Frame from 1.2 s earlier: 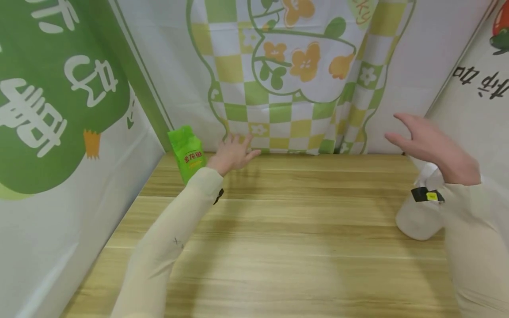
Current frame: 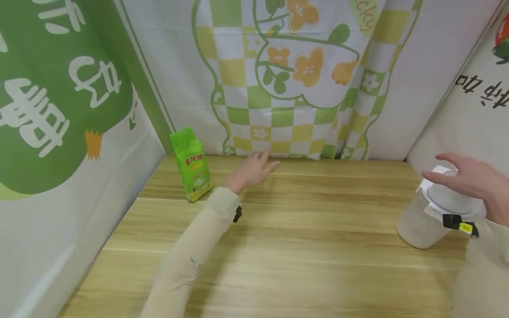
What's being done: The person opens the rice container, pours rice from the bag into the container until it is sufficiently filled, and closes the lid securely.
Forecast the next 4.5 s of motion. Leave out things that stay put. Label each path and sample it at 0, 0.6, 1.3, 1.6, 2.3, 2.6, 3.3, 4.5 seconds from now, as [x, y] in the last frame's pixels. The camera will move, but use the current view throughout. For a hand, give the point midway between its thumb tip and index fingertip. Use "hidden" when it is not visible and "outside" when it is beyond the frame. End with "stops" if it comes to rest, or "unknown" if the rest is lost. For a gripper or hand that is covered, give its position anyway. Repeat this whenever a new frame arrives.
translucent rice container with white lid: [435, 210] [433, 209] [419, 204] [408, 202] [371, 196] [357, 193] [331, 187] [293, 181]
left hand: [268, 156] [285, 166] [312, 185] [318, 188] [326, 180] [321, 171] [298, 155] [263, 152]
right hand: [422, 163] [421, 173] [416, 164] [403, 160] [362, 155] [347, 153] [319, 155] [289, 152]

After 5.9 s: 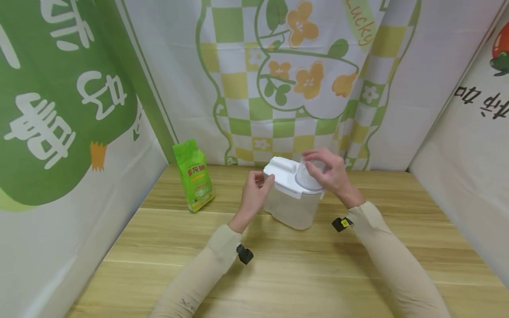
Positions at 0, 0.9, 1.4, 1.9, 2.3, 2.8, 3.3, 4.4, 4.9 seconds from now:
right hand: [298, 163] [304, 170] [309, 182] [307, 186] stops

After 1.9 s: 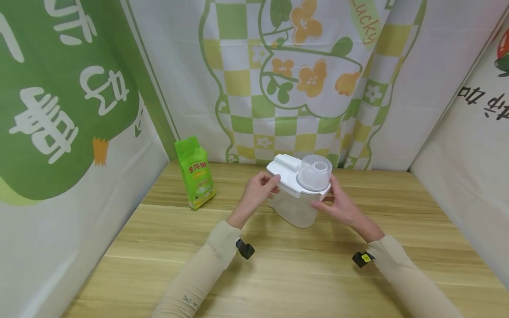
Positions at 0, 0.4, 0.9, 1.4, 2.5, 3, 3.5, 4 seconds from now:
left hand: [271, 179] [271, 179] [270, 179] [269, 179] [270, 180] [268, 179] [269, 174] [268, 169]

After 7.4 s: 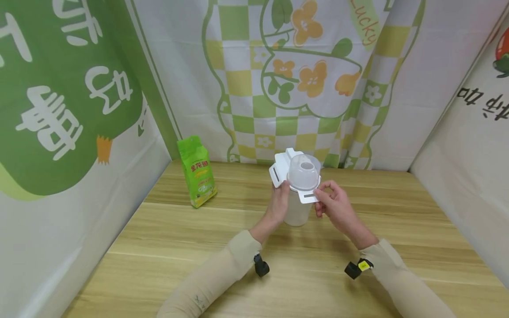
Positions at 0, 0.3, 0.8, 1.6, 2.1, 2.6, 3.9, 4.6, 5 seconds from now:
left hand: [277, 175] [278, 177] [275, 179] [270, 179] [266, 176] [273, 173] [272, 171] [276, 173] [277, 173]
right hand: [308, 190] [308, 191] [316, 184] [313, 177] [312, 175] [311, 175] [315, 185] stops

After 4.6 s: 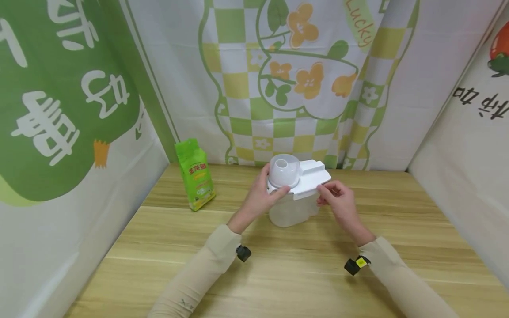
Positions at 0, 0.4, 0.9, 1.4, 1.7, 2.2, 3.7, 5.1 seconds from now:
left hand: [274, 174] [275, 175] [275, 174] [275, 174] [275, 174] [275, 174] [274, 175] [260, 168]
right hand: [311, 188] [311, 188] [312, 188] [312, 188] [313, 188] [313, 188] [329, 183] [315, 187]

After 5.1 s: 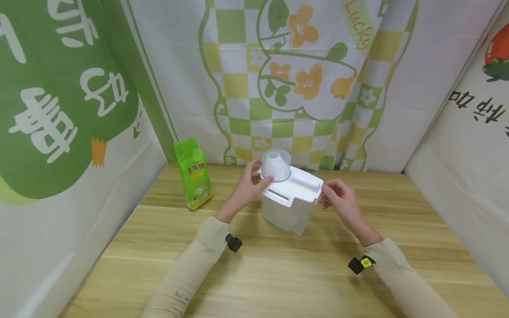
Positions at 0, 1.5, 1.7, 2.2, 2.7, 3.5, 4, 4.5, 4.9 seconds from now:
left hand: [259, 168] [261, 174] [261, 173] [261, 173] [263, 174] [264, 184] [274, 198] stops
right hand: [314, 187] [310, 192] [309, 193] [311, 190] [313, 186] [315, 189] [317, 191] [315, 182] [302, 185]

